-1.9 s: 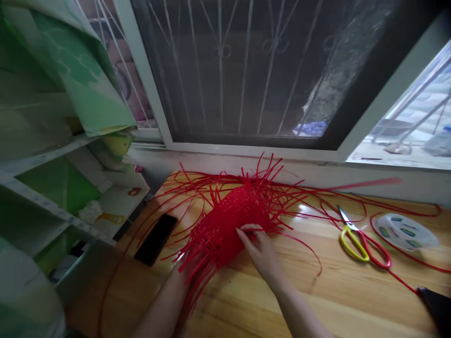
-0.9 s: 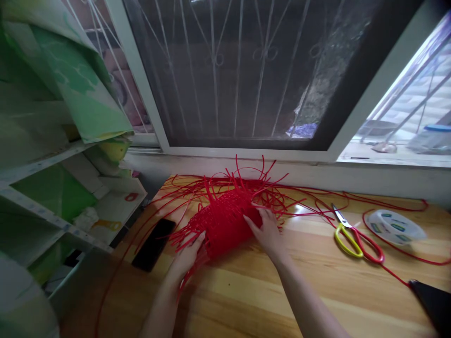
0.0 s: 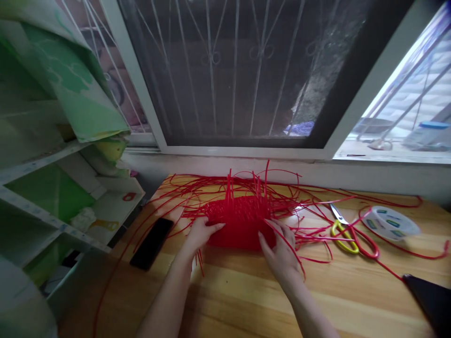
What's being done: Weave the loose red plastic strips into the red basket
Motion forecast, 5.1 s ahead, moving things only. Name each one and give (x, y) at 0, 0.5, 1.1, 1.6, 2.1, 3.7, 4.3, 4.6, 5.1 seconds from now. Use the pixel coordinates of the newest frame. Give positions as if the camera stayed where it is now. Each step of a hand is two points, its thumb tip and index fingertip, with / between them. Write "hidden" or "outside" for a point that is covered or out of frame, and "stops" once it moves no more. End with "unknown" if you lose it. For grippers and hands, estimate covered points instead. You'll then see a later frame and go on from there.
red woven basket: (238, 223) (239, 221) (238, 223) (242, 224) (245, 231) (235, 218) (235, 214) (238, 210) (236, 208)
red plastic strip: hidden hidden hidden hidden (278, 198) (284, 209) (286, 166) (285, 239) (273, 231)
left hand: (225, 224)/(223, 224) (235, 227)/(216, 216) (233, 227)/(215, 225) (223, 221)/(221, 226) (233, 236)/(236, 230) (222, 239)/(219, 226) (226, 223)/(227, 215) (231, 214)/(231, 205) (232, 212)/(233, 208)
right hand: (262, 231)/(265, 219) (243, 234)/(253, 219) (243, 243)/(245, 226) (279, 240)/(278, 220) (262, 200)/(259, 206) (277, 216)/(280, 215) (250, 223)/(247, 214) (245, 222)/(246, 224) (238, 213)/(239, 212)

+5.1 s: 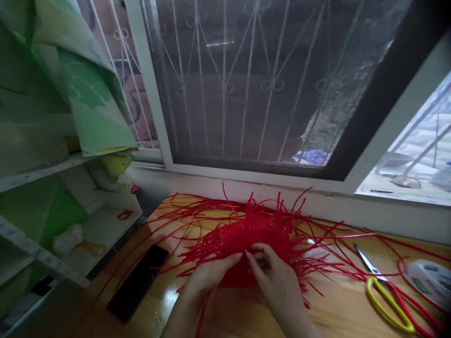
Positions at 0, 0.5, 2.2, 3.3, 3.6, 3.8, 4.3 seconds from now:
red plastic strip: (297, 290) (280, 276) (256, 261) (260, 277) (260, 270) (259, 278) (261, 271)
left hand: (240, 253)/(241, 245) (241, 254)/(239, 240) (249, 258)/(251, 251) unknown
right hand: (247, 254)/(249, 252) (272, 250)/(270, 257) (257, 254)/(253, 248) (264, 270)/(251, 273) (264, 265)/(251, 266) (264, 272)/(254, 279) (256, 263)/(252, 268)

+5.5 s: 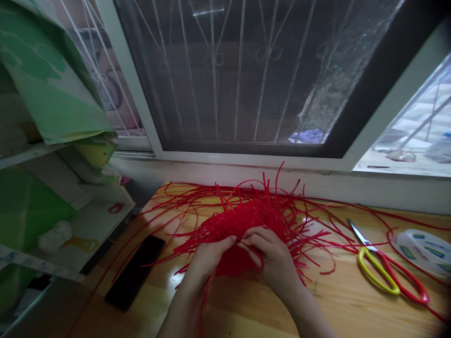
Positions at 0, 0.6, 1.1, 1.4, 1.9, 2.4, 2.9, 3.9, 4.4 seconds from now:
red woven basket: (243, 235) (246, 238) (247, 243) stops
red plastic strip: (257, 253) (239, 232) (258, 191) (286, 172) (261, 230) (248, 205) (248, 221) (252, 218) (254, 219)
left hand: (234, 235)/(234, 228) (240, 242)/(241, 228) (244, 247)/(241, 229) (244, 248)/(242, 233) (235, 234)/(237, 225) (239, 240)/(240, 227) (243, 239)/(243, 226) (243, 237)/(240, 220) (242, 236)/(239, 220)
right hand: (244, 240)/(242, 246) (243, 233)/(239, 231) (256, 191)/(258, 193) (278, 173)/(279, 171) (270, 237)/(262, 226) (253, 220)/(261, 216) (256, 228)/(245, 217) (257, 221)/(252, 216) (256, 223)/(251, 220)

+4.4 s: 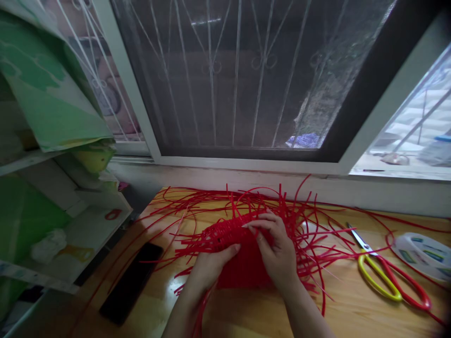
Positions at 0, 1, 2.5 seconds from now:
red plastic strip: (252, 225) (249, 232) (250, 243)
right hand: (255, 229)/(250, 226) (247, 230)/(245, 231) (253, 241)/(242, 235)

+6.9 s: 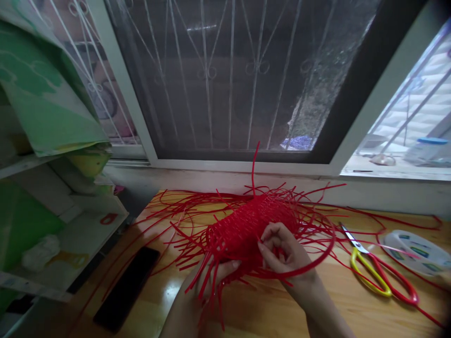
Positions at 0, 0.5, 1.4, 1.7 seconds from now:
red plastic strip: (314, 264) (314, 268) (318, 272) (317, 268)
right hand: (256, 243)/(263, 241) (259, 245)/(264, 253) (259, 248)/(267, 256) (257, 242)/(264, 250)

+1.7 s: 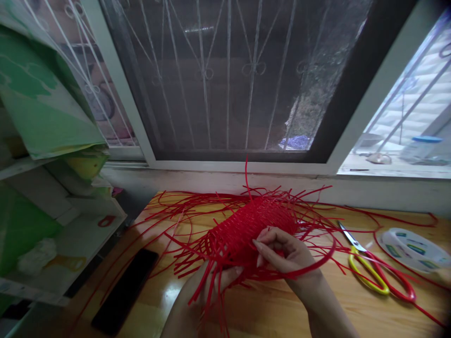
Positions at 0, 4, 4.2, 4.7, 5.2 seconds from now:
red woven basket: (252, 235) (251, 248) stops
left hand: (217, 282)/(222, 260) (234, 288)/(249, 259) (256, 279)/(261, 254) (245, 256)/(247, 244) (241, 250)/(243, 242)
right hand: (254, 242)/(262, 250) (255, 233)/(260, 240) (248, 232)/(254, 240) (252, 229)/(253, 231) (276, 216)/(281, 213)

